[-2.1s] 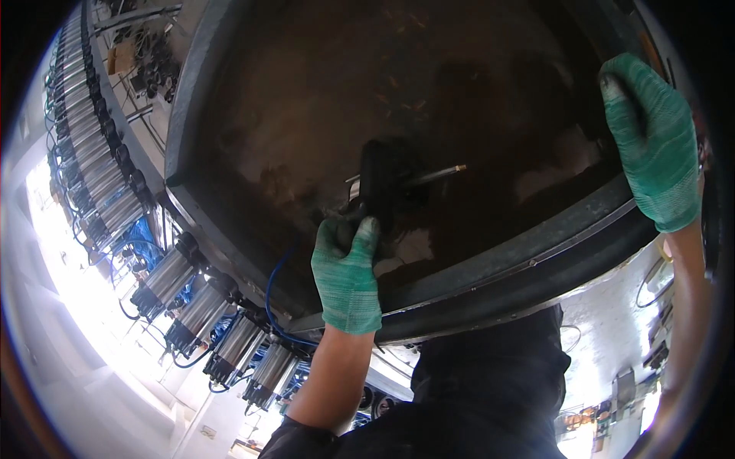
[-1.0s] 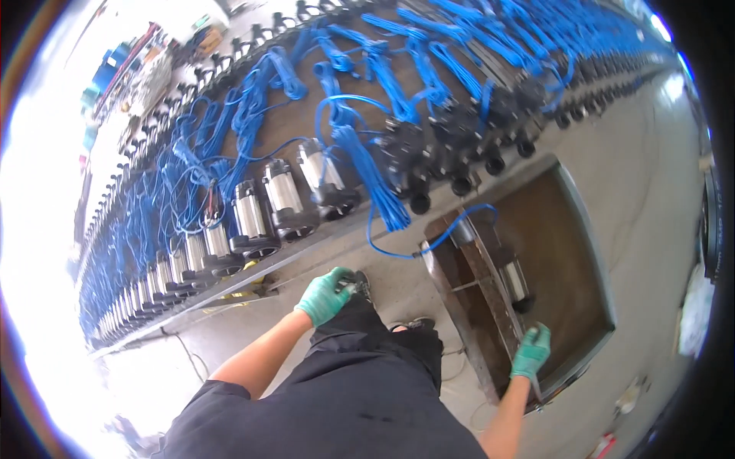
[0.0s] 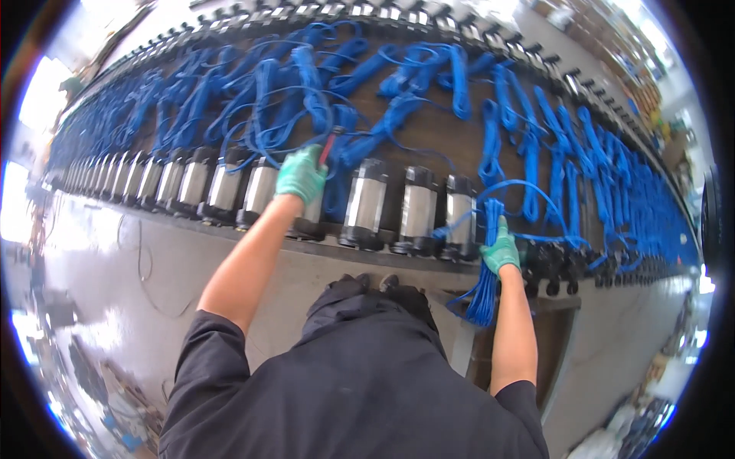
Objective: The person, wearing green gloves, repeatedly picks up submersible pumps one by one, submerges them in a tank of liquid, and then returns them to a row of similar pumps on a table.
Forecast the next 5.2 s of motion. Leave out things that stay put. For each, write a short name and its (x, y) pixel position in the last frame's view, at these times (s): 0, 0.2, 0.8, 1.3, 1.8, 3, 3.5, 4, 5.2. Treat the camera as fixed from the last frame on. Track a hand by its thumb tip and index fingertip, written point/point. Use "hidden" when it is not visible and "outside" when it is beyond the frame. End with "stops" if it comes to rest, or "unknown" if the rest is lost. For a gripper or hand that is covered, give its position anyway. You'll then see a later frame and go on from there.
steel and black submersible pump: (510, 366) (510, 366) (510, 366) (510, 366) (510, 366) (510, 366) (499, 366) (500, 360) (506, 338)
coiled blue power cable: (488, 264) (499, 298) (433, 187) (451, 203) stops
red and black test connector: (328, 147) (334, 139) (336, 144) (307, 174) (320, 183) (324, 182) (319, 174) (321, 169) hidden
left hand: (323, 164)/(321, 149) (329, 159)/(325, 139) (320, 157)/(321, 140) (301, 182)/(303, 167) (327, 189)/(331, 172) (323, 193)/(324, 178) (319, 181)/(317, 165) (316, 177)/(315, 161) (343, 196)/(333, 181)
right hand: (486, 250)/(506, 217) (502, 283)/(516, 246) (450, 203)/(433, 171) (361, 216)/(356, 207) (358, 194)/(362, 184) (500, 322)/(503, 318) (497, 389)/(502, 388) (491, 379)/(502, 377) (496, 378)/(496, 376)

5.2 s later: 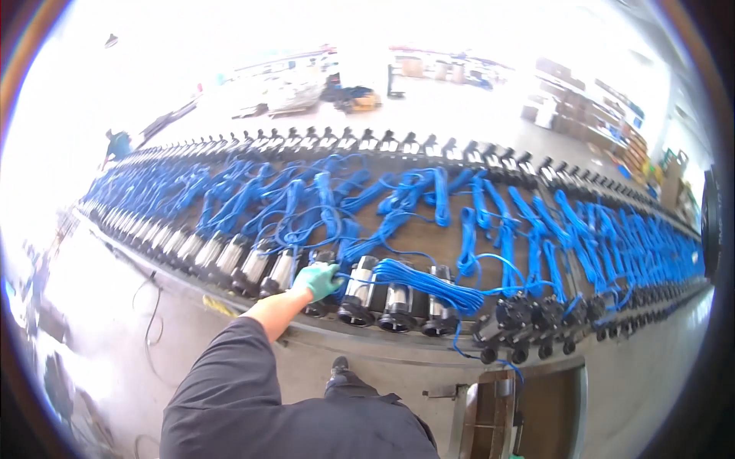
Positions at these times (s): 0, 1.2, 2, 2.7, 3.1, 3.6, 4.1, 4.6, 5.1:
steel and black submersible pump: (517, 422) (518, 436) (514, 441) (514, 441) (512, 437) (516, 445) (514, 440) (517, 444) (506, 444)
left hand: (342, 280)/(336, 270) (343, 285)/(338, 276) (346, 286)/(344, 282) (335, 288)/(334, 287) (341, 287)/(338, 281) (325, 160)/(328, 146) (427, 337)/(435, 339) (522, 441)/(524, 435) (513, 455)/(511, 449)
right hand: outside outside (513, 458)/outside (506, 455)/(515, 455) (509, 456)/(518, 457) outside outside outside outside

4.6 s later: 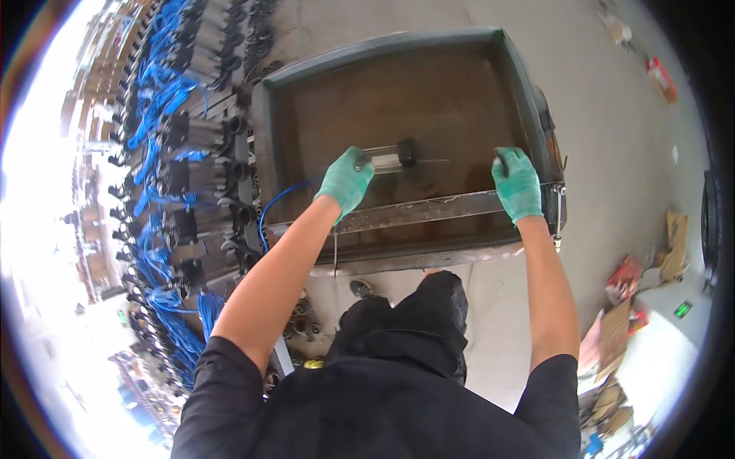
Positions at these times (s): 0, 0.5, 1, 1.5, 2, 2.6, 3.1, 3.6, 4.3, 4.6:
steel and black submersible pump: (384, 158) (393, 161) (378, 169) (376, 171) (377, 170) (376, 170) (376, 170) (376, 164) (336, 242) (376, 236)
left hand: (370, 167)/(365, 160) (407, 151)/(399, 153) (383, 174)/(376, 171) (379, 178)/(371, 174) (383, 176)/(374, 172) (382, 176)/(373, 174) (383, 175)/(373, 171) (373, 162)/(362, 164) (406, 245)/(387, 241) (432, 254)/(421, 241)
right hand: (497, 159)/(499, 149) (490, 156)/(494, 152) (491, 159)/(494, 153) (489, 159)/(493, 155) (488, 159)/(492, 156) (489, 159)/(492, 155) (489, 160)/(491, 155) (478, 162)/(484, 143) (446, 237)/(444, 221) (456, 244)/(452, 230)

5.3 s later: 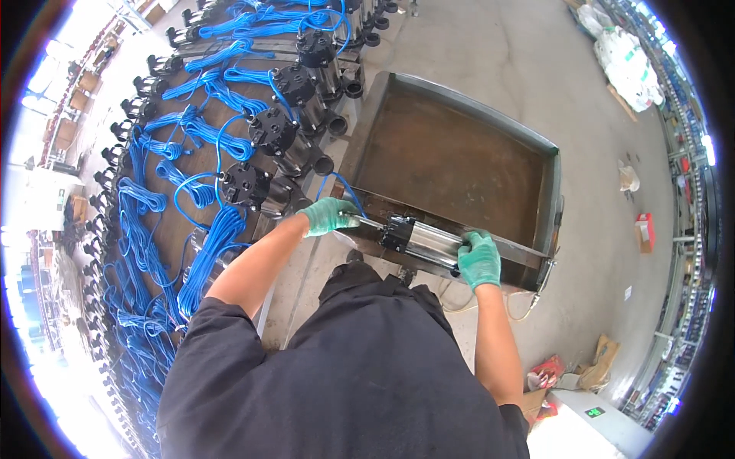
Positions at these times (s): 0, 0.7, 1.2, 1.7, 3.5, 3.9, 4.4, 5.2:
thin metal pipe fitting: (365, 221) (362, 222) (364, 223) (364, 222) (349, 197) stops
left hand: (358, 222)/(356, 215) (357, 225)/(360, 207) (356, 210)/(355, 221) (361, 207)/(359, 220) (339, 184)/(344, 201) (360, 214)/(357, 213) (383, 251)/(388, 225) (360, 199)/(356, 197)
right hand: (467, 245)/(467, 236) (473, 244)/(472, 239) (474, 244)/(472, 238) (475, 244)/(472, 239) (474, 244)/(471, 239) (504, 235)/(502, 232) (471, 272)/(471, 273) (480, 273)/(479, 251)

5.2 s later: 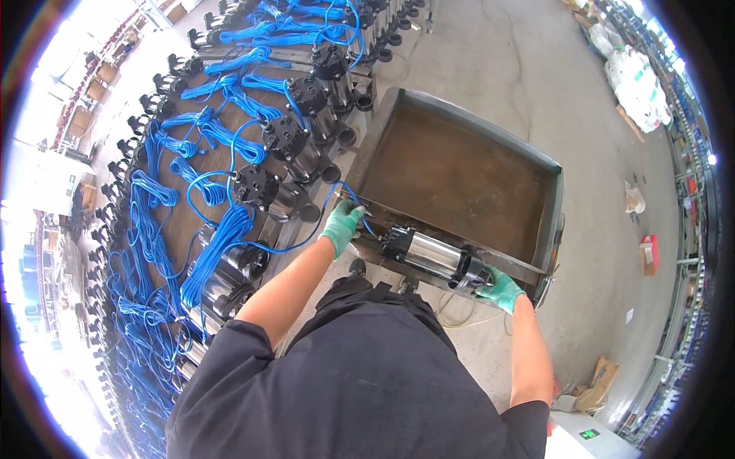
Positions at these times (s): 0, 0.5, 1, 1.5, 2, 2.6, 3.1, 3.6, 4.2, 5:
steel and black submersible pump: (434, 256) (434, 256) (427, 255) (425, 250) (472, 268) (485, 273) (487, 274) (452, 264) (491, 276) (457, 244)
left hand: (365, 209)/(361, 206) (370, 238)/(371, 235) (369, 244)/(371, 245) (368, 235)/(366, 250) (356, 201)/(350, 240) (436, 210)/(459, 232) (432, 219)/(451, 245) (328, 193)/(352, 206) (425, 224)/(441, 243) (227, 260)/(214, 243)
right hand: (478, 287)/(478, 266) (482, 274)/(479, 273) (477, 288)/(474, 268) (474, 277)/(472, 263) (534, 299)/(540, 296) (501, 282)/(505, 275) (510, 276)/(505, 266) (494, 273)/(497, 261) (496, 283)/(503, 276) (483, 255)/(476, 240)

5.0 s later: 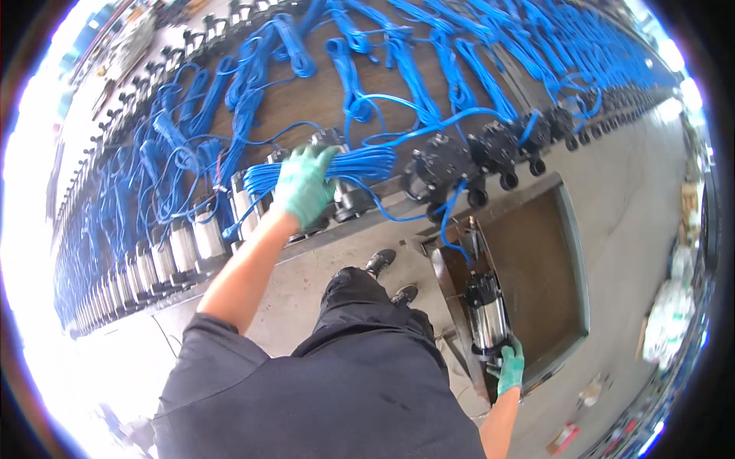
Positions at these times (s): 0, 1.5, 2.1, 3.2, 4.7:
steel and black submersible pump: (488, 319) (251, 309) (152, 350) (120, 358) (66, 336)
coiled blue power cable: (319, 171) (196, 435) (199, 454) (127, 424) (65, 385)
left hand: (335, 183)/(337, 157) (208, 437)/(202, 439) (200, 449)/(203, 453) (129, 423)/(129, 425) (66, 383)/(66, 383)
right hand: (506, 349)/(509, 333) (265, 315)/(262, 296) (149, 341)/(150, 334) (117, 358)/(119, 354) (70, 340)/(70, 338)

